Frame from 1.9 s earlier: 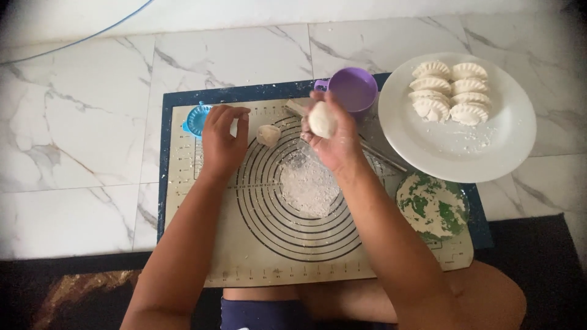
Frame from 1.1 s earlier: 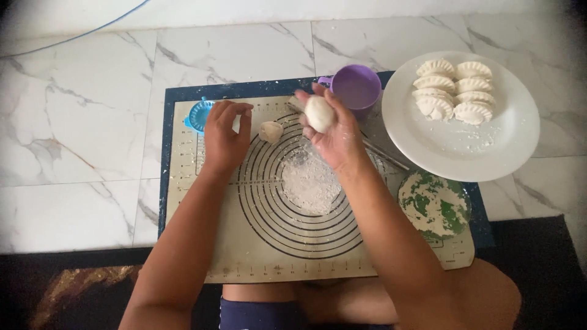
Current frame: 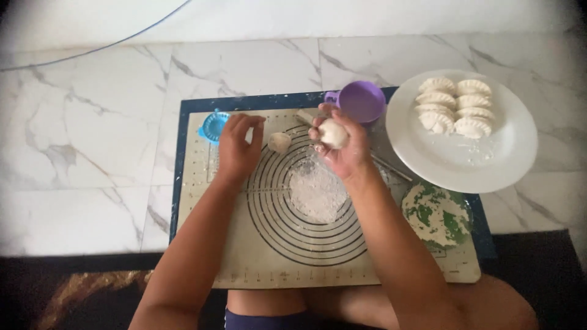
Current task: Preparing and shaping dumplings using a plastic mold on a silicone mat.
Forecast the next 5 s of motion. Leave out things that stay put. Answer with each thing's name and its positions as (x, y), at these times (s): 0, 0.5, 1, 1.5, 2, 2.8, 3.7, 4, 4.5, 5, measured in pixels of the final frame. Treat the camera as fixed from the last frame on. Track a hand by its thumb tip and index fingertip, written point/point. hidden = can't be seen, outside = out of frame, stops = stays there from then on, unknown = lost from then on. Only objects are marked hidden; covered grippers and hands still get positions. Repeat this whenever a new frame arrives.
smooth white dough ball: (333, 134) (333, 138) (323, 134) (333, 142) (319, 118) (315, 124) (281, 147) (258, 138) (271, 150) (272, 151)
left hand: (258, 123)/(263, 122) (254, 122)/(259, 121) (255, 121)/(260, 121) (256, 121)/(262, 120) (256, 122)/(261, 121) (256, 123)/(261, 122) (301, 154)/(291, 124) (276, 140)/(263, 121) (294, 151)/(292, 143) (289, 145)/(292, 148)
right hand: (339, 109)/(323, 108) (348, 103)/(325, 98) (333, 116)/(319, 104) (352, 102)/(331, 123) (331, 104)/(325, 100) (330, 105)/(316, 102) (333, 113)/(293, 104) (345, 109)/(303, 98) (338, 118)/(302, 95) (340, 122)/(298, 97)

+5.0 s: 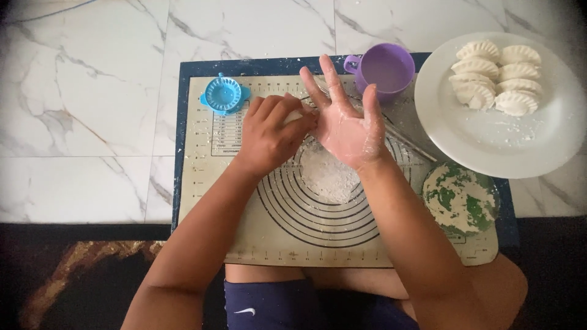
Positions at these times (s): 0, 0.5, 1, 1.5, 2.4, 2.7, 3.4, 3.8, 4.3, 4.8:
smooth white dough ball: (290, 119) (286, 124) (282, 128) (290, 122) (255, 106) (255, 113) (257, 88) (243, 95) (248, 112) (247, 90)
left hand: (310, 113)/(314, 116) (308, 116)/(310, 118) (299, 114)/(298, 114) (310, 113)/(306, 122) (255, 95)/(261, 91) (258, 101)/(255, 96) (236, 83)/(252, 73) (234, 77)/(256, 80) (245, 77)/(247, 105) (233, 72)/(251, 65)
right hand: (375, 85)/(324, 56) (381, 80)/(328, 53) (381, 76)/(332, 51) (371, 85)/(321, 57) (378, 75)/(330, 52) (376, 74)/(328, 55) (374, 70)/(331, 62) (371, 69)/(331, 66) stops

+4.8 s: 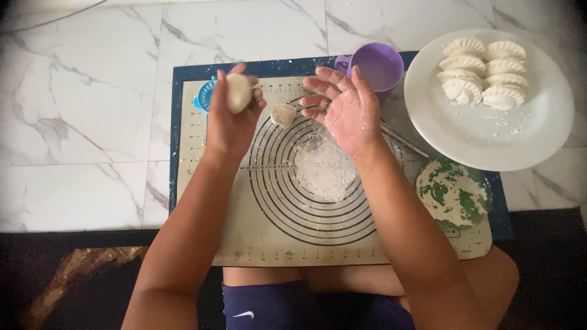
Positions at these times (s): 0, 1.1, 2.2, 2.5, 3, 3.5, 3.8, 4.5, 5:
smooth white dough ball: (238, 93) (243, 91) (249, 85) (240, 98) (227, 114) (234, 89) (228, 93) (236, 107) (242, 110)
left hand: (222, 75)/(241, 68) (231, 77)/(246, 72) (234, 78)/(249, 65) (234, 82)/(241, 70) (216, 77)/(226, 105) (212, 78)/(225, 48) (197, 74)/(229, 70) (200, 78)/(249, 64) (194, 84)/(251, 68)
right hand: (359, 67)/(320, 70) (347, 70)/(322, 73) (335, 78)/(314, 78) (336, 77)/(315, 79) (336, 76)/(315, 78) (334, 80)/(314, 80) (339, 74)/(317, 76) stops

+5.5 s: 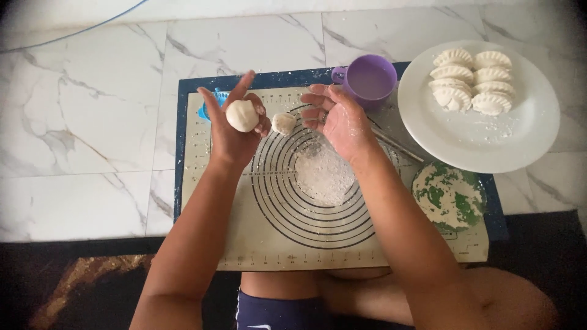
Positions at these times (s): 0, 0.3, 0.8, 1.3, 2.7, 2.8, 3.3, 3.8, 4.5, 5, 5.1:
smooth white dough ball: (242, 116) (243, 120) (243, 122) (253, 99) (240, 108) (237, 119) (248, 103) (240, 116) (247, 98) (231, 119) (234, 122)
left hand: (197, 95)/(255, 77) (194, 99)/(253, 116) (201, 95)/(251, 118) (231, 91)/(255, 78) (220, 92)/(239, 87) (211, 89)/(241, 105) (227, 90)/(250, 83) (228, 93)/(236, 94) (230, 91)/(237, 79) (223, 92)/(230, 104) (226, 93)/(230, 111)

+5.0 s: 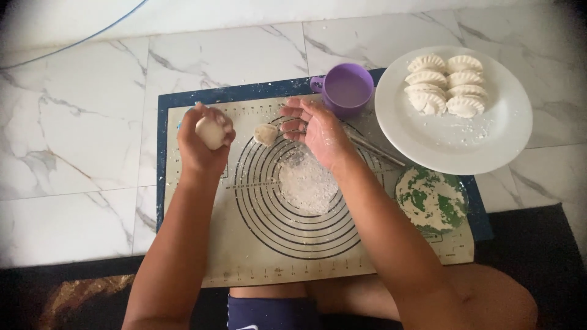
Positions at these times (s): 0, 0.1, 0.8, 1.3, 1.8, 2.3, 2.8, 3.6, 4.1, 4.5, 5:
smooth white dough ball: (210, 133) (213, 136) (211, 125) (211, 125) (215, 134) (233, 117) (223, 126) (261, 129) (264, 133) (263, 135) (270, 128)
left hand: (200, 107)/(208, 118) (203, 108)/(208, 126) (198, 103)/(214, 105) (192, 100)/(215, 102) (198, 107)/(218, 117) (232, 114)/(229, 102) (207, 103)/(223, 109) (264, 136)/(255, 105) (272, 141)/(261, 110) (272, 140)/(262, 112) (266, 129)/(257, 108)
right hand: (303, 98)/(288, 101) (302, 99)/(287, 102) (302, 100)/(287, 102) (309, 98)/(293, 99) (312, 98)/(296, 98) (310, 101)/(295, 100) (301, 102)/(288, 103) (262, 149)/(264, 106) (261, 153)/(261, 117) (262, 154)/(262, 117) (264, 142)/(271, 107)

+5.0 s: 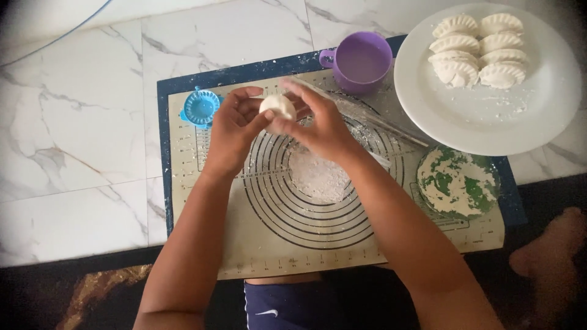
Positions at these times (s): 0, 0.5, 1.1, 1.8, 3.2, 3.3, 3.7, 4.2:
smooth white dough ball: (277, 112) (284, 113) (285, 112) (289, 118) (291, 112) (289, 115) (290, 119) (290, 121)
left hand: (272, 113)/(261, 90) (282, 120)/(269, 96) (285, 120)/(271, 95) (287, 129)/(272, 102) (284, 121)/(268, 91) stops
right hand: (271, 128)/(277, 88) (279, 113)/(282, 101) (281, 109)/(285, 103) (280, 111)/(284, 107) (283, 98)/(286, 93) (281, 103)/(284, 100) (280, 105)/(285, 104) (280, 107)/(285, 109)

